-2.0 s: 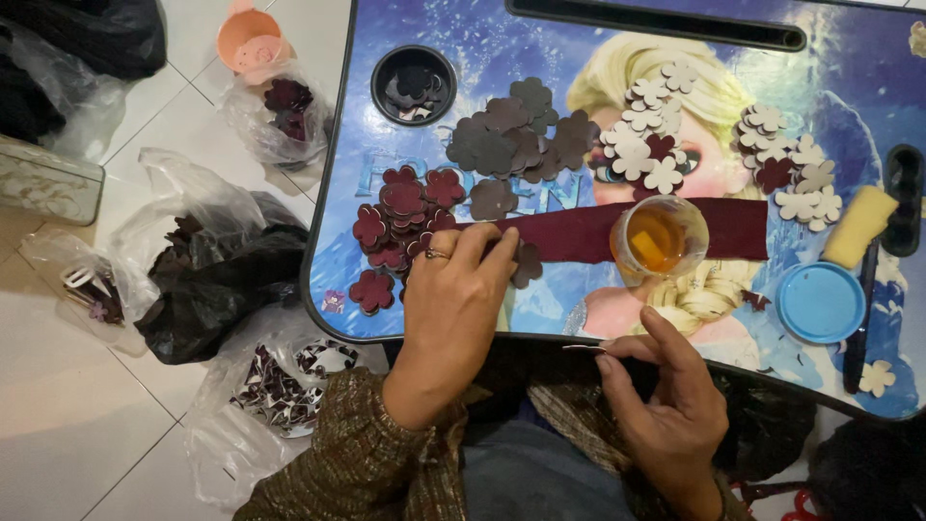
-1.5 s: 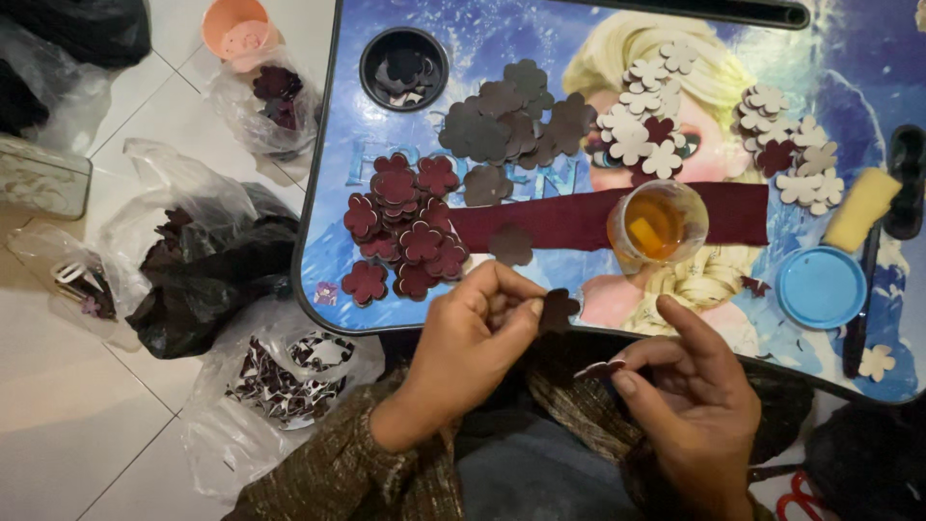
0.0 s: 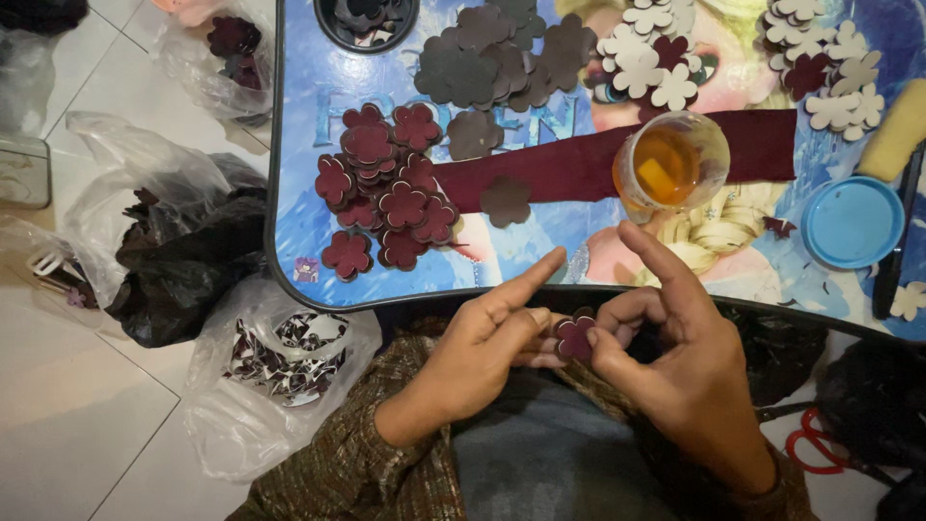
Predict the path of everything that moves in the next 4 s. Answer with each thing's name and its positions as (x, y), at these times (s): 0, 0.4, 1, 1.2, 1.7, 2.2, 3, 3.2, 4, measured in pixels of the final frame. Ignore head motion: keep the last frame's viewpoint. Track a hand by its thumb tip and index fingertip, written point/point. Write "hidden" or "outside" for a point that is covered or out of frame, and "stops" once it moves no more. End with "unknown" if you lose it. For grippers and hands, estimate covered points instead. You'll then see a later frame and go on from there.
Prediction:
maroon flower cutout with white back: (576, 339) (572, 334) (574, 329) (575, 329) (574, 329) (572, 330) (576, 330) (576, 330) (562, 320)
left hand: (539, 316)/(559, 257) (561, 334)/(549, 249) (560, 331)/(538, 242) (564, 331)/(538, 242) (567, 338)/(536, 239) (567, 339)/(535, 237) (563, 344)/(541, 247) (562, 341)/(542, 247) (554, 340)/(523, 230)
right hand: (591, 344)/(629, 230) (591, 338)/(633, 228) (598, 343)/(635, 241) (597, 335)/(627, 238) (599, 333)/(623, 238) (597, 329)/(618, 238) (599, 332)/(628, 233) (600, 332)/(629, 235) (579, 331)/(609, 238)

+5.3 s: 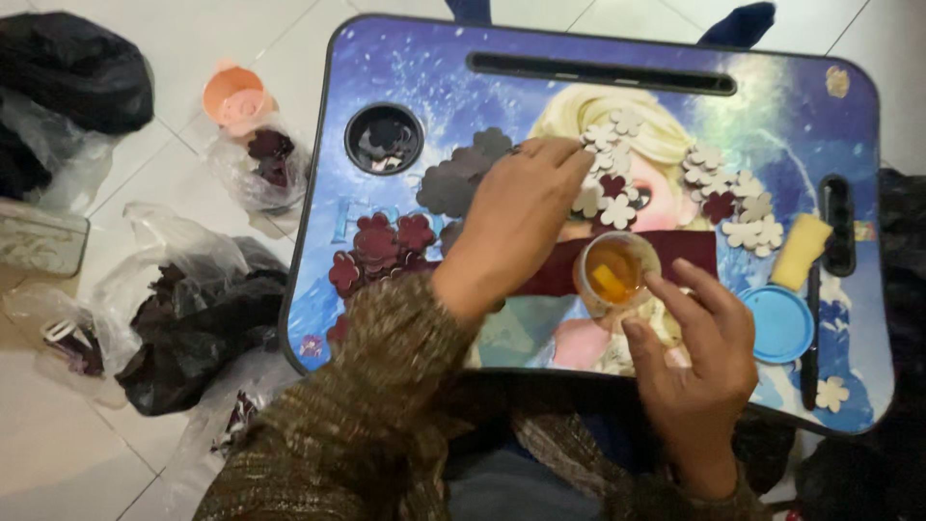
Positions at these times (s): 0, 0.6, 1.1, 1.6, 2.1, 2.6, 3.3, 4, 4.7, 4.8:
bunch of white flower cutouts: (603, 143) (592, 168) (560, 208) (522, 255) (515, 253) stops
maroon flower cutout with white back: hidden hidden hidden hidden hidden (531, 352) (546, 368) (537, 374) (544, 409) (541, 419)
left hand: (574, 216)/(585, 159) (597, 199)/(605, 165) (556, 240)/(555, 199) (524, 284)/(518, 270) (530, 291)/(535, 264) (526, 350)/(529, 326) (530, 371)/(536, 324) (519, 381)/(519, 316) (521, 406)/(526, 332) (522, 413)/(530, 335)
right hand: (632, 316)/(659, 277) (664, 337)/(691, 300) (639, 325)/(672, 281) (587, 325)/(624, 275) (580, 303)/(612, 266) (589, 351)/(631, 300) (581, 403)/(569, 377) (565, 398)/(542, 372) (560, 400)/(568, 365) (555, 413)/(566, 369)

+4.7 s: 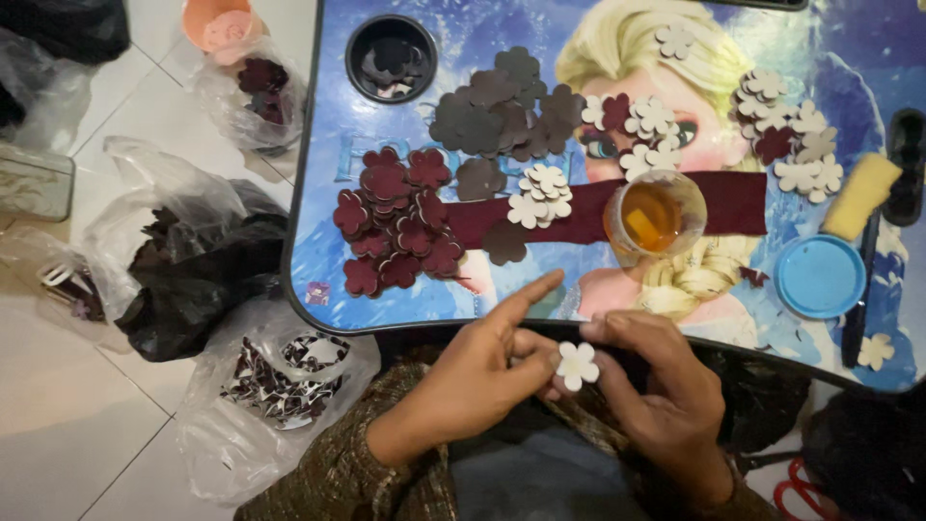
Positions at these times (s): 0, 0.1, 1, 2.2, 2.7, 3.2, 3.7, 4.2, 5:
maroon flower cutout with white back: (577, 365) (575, 376) (597, 339) (563, 353) (554, 350) (550, 345) (553, 355) stops
left hand: (553, 361)/(558, 281) (554, 369)/(562, 284) (497, 248)/(495, 234) (538, 339)/(558, 298) (526, 334)/(540, 290) (545, 359)/(536, 288) (539, 357)/(529, 288) (545, 362)/(543, 300) (543, 365)/(539, 303)
right hand: (596, 356)/(611, 318) (590, 370)/(608, 322) (625, 348)/(666, 290) (590, 357)/(612, 288) (577, 352)/(606, 285) (574, 353)/(606, 287) (586, 360)/(611, 289) (580, 363)/(604, 289) (576, 363)/(600, 289)

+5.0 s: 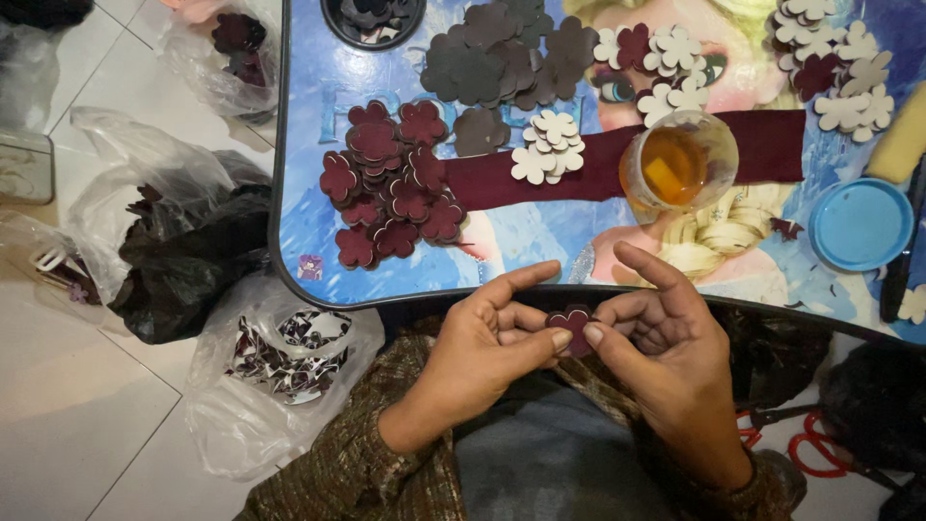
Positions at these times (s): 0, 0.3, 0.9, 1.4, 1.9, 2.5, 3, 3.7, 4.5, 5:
maroon flower cutout with white back: (572, 331) (573, 330) (571, 336) (569, 331) (543, 323) (553, 330) (562, 329) (544, 320) hidden hidden
left hand: (557, 337)/(551, 268) (541, 315)/(550, 269) (559, 342)/(554, 271) (561, 347)/(551, 268) (530, 326)/(531, 267) (547, 340)/(546, 282) (549, 331)/(549, 277) (536, 319)/(528, 256) (438, 146)/(425, 72) (582, 124)/(572, 77)
right hand: (595, 334)/(620, 250) (596, 331)/(622, 248) (595, 338)/(618, 252) (583, 347)/(604, 262) (590, 319)/(610, 238) (577, 334)/(606, 242) (584, 330)/(614, 239) (619, 312)/(643, 238) (628, 305)/(632, 255) (714, 250)/(737, 203)

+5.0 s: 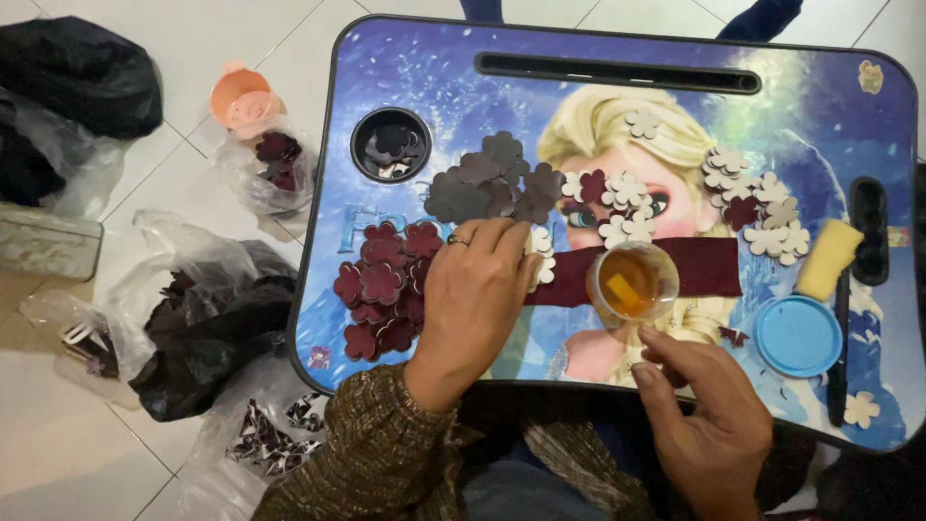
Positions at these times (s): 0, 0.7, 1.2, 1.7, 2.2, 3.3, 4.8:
maroon flower cutout with white back: hidden hidden (545, 347) (560, 376) (555, 383) (559, 432) (587, 396)
left hand: (538, 263)/(529, 231) (532, 263)/(536, 237) (528, 347)/(533, 316) (543, 376)/(548, 342) (542, 383)/(547, 345) (539, 417)/(548, 368) (519, 324)/(507, 302)
right hand: (641, 364)/(652, 329) (604, 317)/(641, 277) (609, 371)/(651, 324) (602, 424)/(587, 395) (583, 410)/(566, 385) (577, 434)/(620, 369) (615, 411)/(656, 360)

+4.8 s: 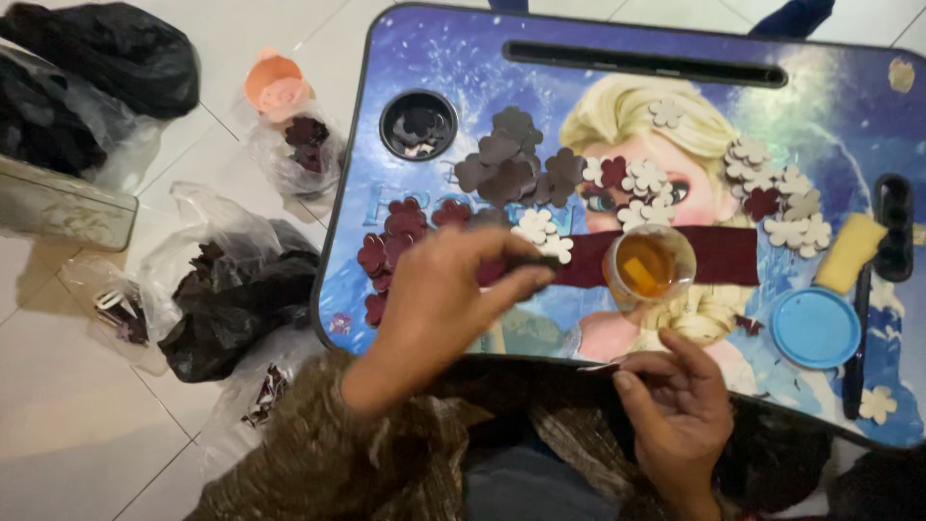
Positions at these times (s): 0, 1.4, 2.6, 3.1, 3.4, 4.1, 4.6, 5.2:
maroon flower cutout with white back: (599, 366) (590, 382) (556, 363) (551, 364) (557, 368) (560, 370) (563, 372) (558, 365)
dark brown flower cutout: (532, 262) (568, 348) hidden hidden hidden hidden hidden hidden
left hand: (539, 281)/(528, 261) (541, 347)/(536, 293) (533, 360)/(520, 300) (538, 365)/(511, 296) (540, 365)/(519, 298) (545, 373)/(518, 302) (547, 372)/(524, 303) (537, 366)/(520, 306)
right hand: (626, 381)/(669, 332) (617, 381)/(647, 324) (577, 361)/(605, 302) (575, 380)/(599, 318) (576, 375)/(602, 315) (578, 376)/(604, 313) (575, 375)/(605, 314) (571, 385)/(606, 321)

